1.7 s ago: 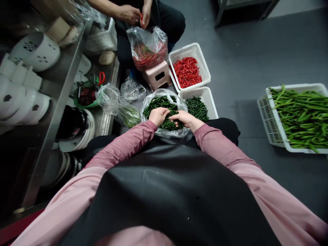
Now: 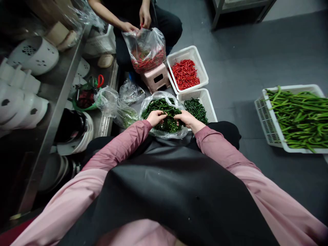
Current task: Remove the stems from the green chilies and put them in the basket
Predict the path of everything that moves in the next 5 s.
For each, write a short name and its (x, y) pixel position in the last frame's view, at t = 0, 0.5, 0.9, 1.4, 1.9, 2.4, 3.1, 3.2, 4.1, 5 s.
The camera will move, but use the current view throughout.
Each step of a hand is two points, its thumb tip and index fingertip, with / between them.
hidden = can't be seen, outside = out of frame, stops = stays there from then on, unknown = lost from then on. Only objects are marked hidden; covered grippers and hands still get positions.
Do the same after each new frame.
small green chili: (166, 116) (163, 118) (162, 124) hidden hidden hidden hidden hidden hidden hidden
small green chili: hidden hidden hidden hidden hidden hidden (165, 121) (166, 121) (175, 123) (180, 111)
left hand: (167, 116)/(168, 116) (166, 111)/(165, 114) (166, 109)/(164, 117) (165, 117)/(165, 117) (166, 126)/(165, 128) (164, 125)/(164, 128) (165, 113)/(165, 118) (163, 112)/(164, 118) (166, 132)/(166, 131) (162, 114)/(162, 117)
right hand: (172, 118)/(175, 116) (169, 123)/(170, 121) (171, 127)/(169, 124) (172, 116)/(176, 115) unknown

